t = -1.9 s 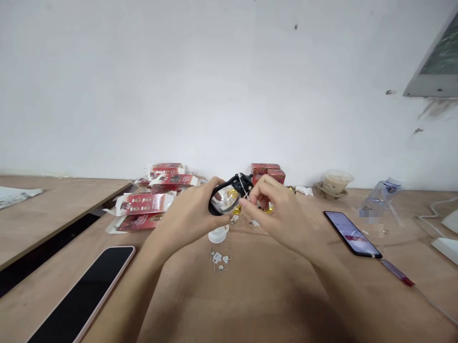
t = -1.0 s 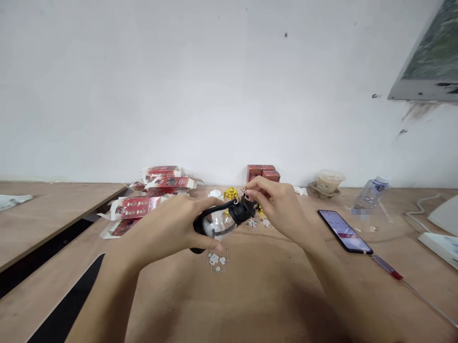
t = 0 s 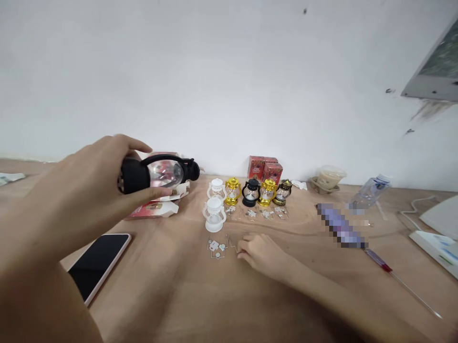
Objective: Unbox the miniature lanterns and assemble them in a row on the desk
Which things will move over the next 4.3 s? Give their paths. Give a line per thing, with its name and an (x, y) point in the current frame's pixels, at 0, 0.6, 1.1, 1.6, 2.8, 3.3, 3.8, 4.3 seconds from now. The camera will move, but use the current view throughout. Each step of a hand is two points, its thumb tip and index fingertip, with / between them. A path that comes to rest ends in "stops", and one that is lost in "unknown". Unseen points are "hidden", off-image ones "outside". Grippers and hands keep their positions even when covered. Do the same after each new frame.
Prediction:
black miniature lantern: (159, 173) (201, 165) (246, 228) (219, 246) (223, 247) (222, 251) (224, 254) (225, 255)
silver wire lantern handle: (235, 247) (246, 248) stops
small white battery cover: hidden (201, 167) (258, 232) hidden (233, 252) hidden hidden hidden
left hand: (168, 190)/(144, 156) (218, 173)/(198, 128) (247, 231)/(257, 218) (225, 248)/(237, 250) (225, 250)/(234, 237) (228, 257)/(237, 244) (229, 261)/(235, 247) (227, 263)/(238, 248)
right hand: (241, 254)/(242, 256) (255, 221)/(255, 208) (259, 239)/(261, 228) (240, 251)/(243, 260) (243, 255)/(236, 253) (239, 258)/(235, 257) (236, 260)/(233, 258) (240, 258)/(232, 263)

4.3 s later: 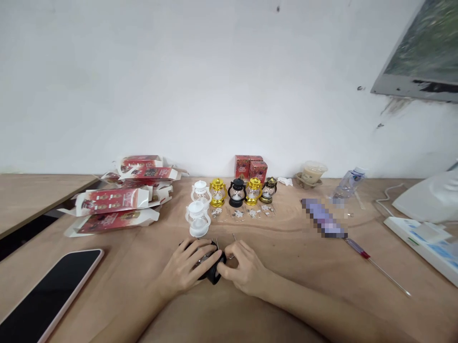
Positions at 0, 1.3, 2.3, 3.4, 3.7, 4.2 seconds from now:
black miniature lantern: (208, 262) (208, 264) (205, 252) (208, 254) (209, 255) (212, 253)
small white battery cover: hidden (218, 268) (234, 238) hidden hidden hidden
left hand: (210, 271)/(221, 253) (209, 269)/(218, 252) (208, 258)/(213, 241) (214, 257)/(218, 242) (214, 257)/(221, 243) (218, 257)/(219, 237)
right hand: (225, 263)/(216, 269) (217, 285)/(216, 269) (239, 239)/(237, 241) (227, 260)/(221, 260) (228, 260)/(225, 264) (231, 254)/(226, 258)

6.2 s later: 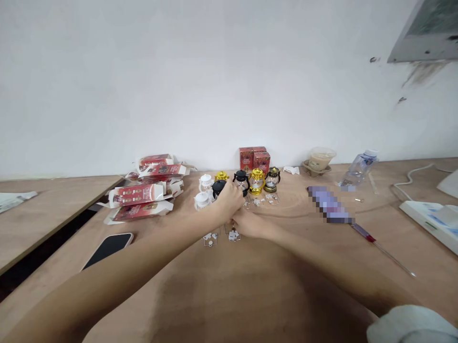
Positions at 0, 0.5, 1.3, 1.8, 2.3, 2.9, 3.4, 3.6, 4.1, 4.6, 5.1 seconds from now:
black miniature lantern: (220, 193) (225, 199) (225, 201) (231, 207) (229, 206) (229, 206) (227, 206) (237, 200) (256, 201) (254, 204) (253, 207)
left hand: (233, 200)/(233, 202) (239, 211)/(240, 212) (240, 211)/(240, 212) (244, 197)/(246, 194) (232, 256)/(236, 257) (237, 264)/(234, 260) (236, 260)/(235, 260) (230, 252)/(235, 247) (226, 232)/(226, 233) (235, 232)/(236, 231) (234, 232)/(233, 227)
right hand: (238, 224)/(228, 226) (249, 227)/(236, 221) (252, 228)/(243, 226) (251, 229)/(240, 224) (244, 234)/(235, 230) (243, 235)/(236, 231) (223, 206)/(219, 189) (237, 198)/(240, 185) (268, 194)/(266, 195) (262, 196)/(260, 197) (260, 198)/(258, 199)

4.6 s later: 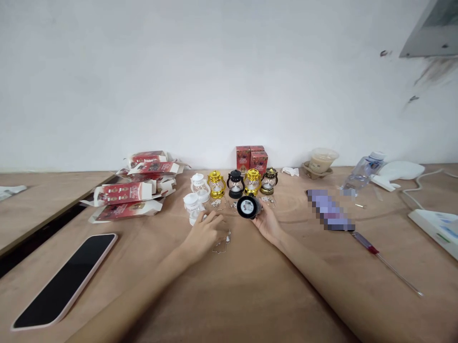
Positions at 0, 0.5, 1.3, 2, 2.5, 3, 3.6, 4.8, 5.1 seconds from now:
black miniature lantern: (248, 207) (247, 209) (242, 214) (237, 220) (237, 218) (241, 227) (248, 213) (239, 221) (237, 226)
left hand: (226, 236)/(227, 235) (225, 236)/(224, 231) (228, 222)/(227, 224) (226, 225)/(227, 227) (229, 230)/(230, 222) (233, 238)/(237, 229) (223, 228)/(225, 230) (225, 230)/(233, 230) (226, 228)/(234, 231)
right hand: (257, 199)/(255, 200) (255, 200)/(252, 202) (249, 204)/(245, 206) (243, 209)/(241, 210) (244, 207)/(239, 210) (247, 206)/(238, 212) (254, 203)/(252, 197) (245, 209)/(243, 206) (241, 212)/(240, 209)

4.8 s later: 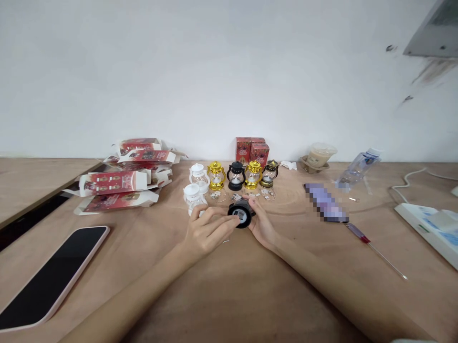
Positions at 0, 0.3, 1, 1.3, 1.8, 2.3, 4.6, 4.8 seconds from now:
small white battery cover: hidden hidden (218, 233) (218, 233) hidden hidden (218, 220) (224, 205)

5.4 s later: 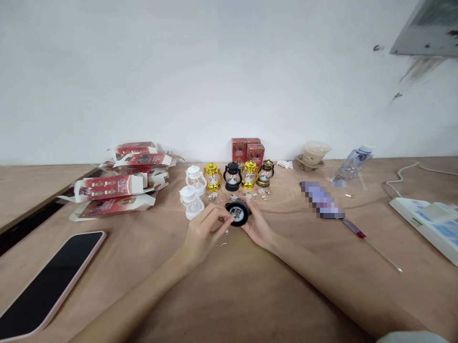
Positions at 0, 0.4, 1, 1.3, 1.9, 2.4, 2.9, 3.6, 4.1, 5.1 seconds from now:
black miniature lantern: (238, 212) (237, 212) (236, 212) (238, 211) (236, 213) (235, 214) (236, 217) (236, 217) (237, 219) (239, 223)
small white battery cover: (232, 215) (229, 217) (231, 216) (232, 215) (233, 216) (234, 217) (235, 218) (235, 218) (235, 217) (238, 225)
left hand: (230, 218)/(231, 221) (232, 217)/(229, 216) (232, 222)/(230, 221) (223, 222)/(234, 219) (224, 224)/(233, 222) (227, 225)/(235, 221) (226, 226)/(237, 223) (225, 225)/(237, 222) (230, 228)/(235, 223) (236, 243)/(232, 223)

